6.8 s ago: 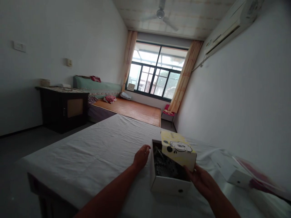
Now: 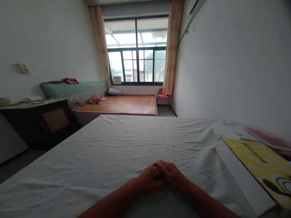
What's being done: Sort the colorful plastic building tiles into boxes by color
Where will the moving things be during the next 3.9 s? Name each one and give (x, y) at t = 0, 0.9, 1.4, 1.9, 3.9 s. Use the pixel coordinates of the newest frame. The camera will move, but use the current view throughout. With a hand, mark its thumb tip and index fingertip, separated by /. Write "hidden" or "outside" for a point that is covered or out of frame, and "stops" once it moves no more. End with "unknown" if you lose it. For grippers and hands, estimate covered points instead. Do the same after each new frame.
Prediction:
yellow cartoon shoebox lid: (261, 167) (261, 167) (261, 167) (252, 168) (37, 172)
white shoebox base: (243, 182) (243, 182) (243, 182) (241, 186) (40, 193)
white box with molded insert: hidden outside outside outside (85, 170)
left hand: (163, 183)/(169, 185) (204, 181)/(202, 181) (256, 168)/(246, 168) (271, 179)/(253, 169) (23, 146)/(33, 138)
right hand: (159, 163)/(152, 169) outside outside outside (111, 175)/(113, 169)

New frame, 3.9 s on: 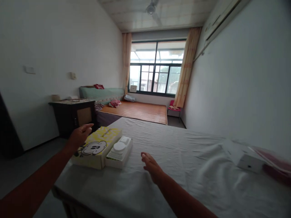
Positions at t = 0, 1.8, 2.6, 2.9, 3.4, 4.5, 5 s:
plain white rectangular box: (243, 157) (201, 159) (160, 144) (147, 137) (127, 129) (120, 123) (120, 123)
black box with white cover: outside outside hidden hidden hidden outside (259, 181)
left hand: (99, 127)/(99, 124) (195, 167)/(196, 161) (152, 153)/(154, 146) (144, 156)/(144, 146) (151, 163)/(151, 153) (152, 155)/(154, 151) (151, 158)/(154, 153)
right hand: (143, 154)/(141, 153) (211, 178)/(211, 163) (163, 153)/(160, 148) (150, 141)/(149, 138) (128, 131)/(128, 129) outside unknown

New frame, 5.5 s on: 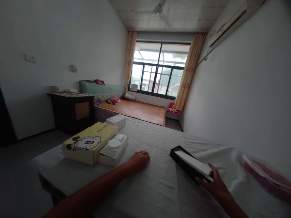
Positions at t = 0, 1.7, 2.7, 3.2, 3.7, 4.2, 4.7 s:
black box with white cover: (191, 164) (127, 129) stops
pink plastic container: (266, 177) (266, 177) hidden hidden (144, 140) (136, 136) (136, 136)
clear plastic lid: (267, 171) (267, 171) hidden hidden (144, 136) (136, 131) (136, 131)
red plastic building tiles: (265, 175) (265, 175) hidden hidden (144, 138) (136, 133) (136, 133)
left hand: (146, 162)/(151, 160) (134, 149)/(134, 140) (138, 150)/(140, 144) (138, 153)/(141, 147) (137, 157)/(141, 157) (136, 157)/(141, 158) (171, 171)/(171, 169)
right hand: (200, 176)/(210, 164) (169, 148)/(168, 146) unknown

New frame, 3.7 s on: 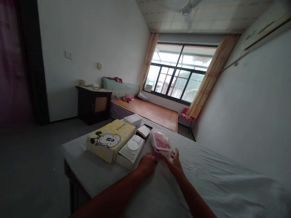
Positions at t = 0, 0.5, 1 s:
pink plastic container: (161, 146) (152, 140) (152, 140)
clear plastic lid: (161, 141) (153, 135) (153, 135)
red plastic building tiles: (161, 144) (153, 136) (153, 136)
left hand: (154, 164)/(158, 164) (154, 165)/(158, 166) (194, 191)/(192, 188)
right hand: (165, 153)/(175, 147) (164, 145)/(164, 144) (192, 172)/(182, 171)

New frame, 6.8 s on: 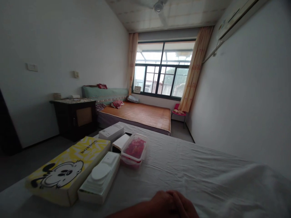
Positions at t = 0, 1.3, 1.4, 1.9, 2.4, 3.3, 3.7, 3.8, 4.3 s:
pink plastic container: (134, 153) (134, 153) (134, 153) (134, 153) (134, 153) (134, 153) (140, 156) (148, 154) (142, 152)
clear plastic lid: (135, 147) (130, 154) (130, 152) (140, 149) (143, 156) (152, 178) (152, 178) (152, 178) hidden
red plastic building tiles: (135, 149) (135, 149) (135, 149) (135, 149) (135, 149) (135, 149) (140, 151) (146, 148) (135, 159)
left hand: outside/(175, 215) (120, 208)/(129, 202) (120, 209)/(129, 203) (139, 195)/(143, 183) (141, 180)/(144, 173) (146, 190)/(148, 188) (148, 197)/(149, 196) (150, 199)/(149, 199) (148, 194)/(146, 197)
right hand: (175, 196)/(166, 196) (135, 170)/(134, 154) (134, 168)/(133, 154) (151, 161)/(149, 153) unknown

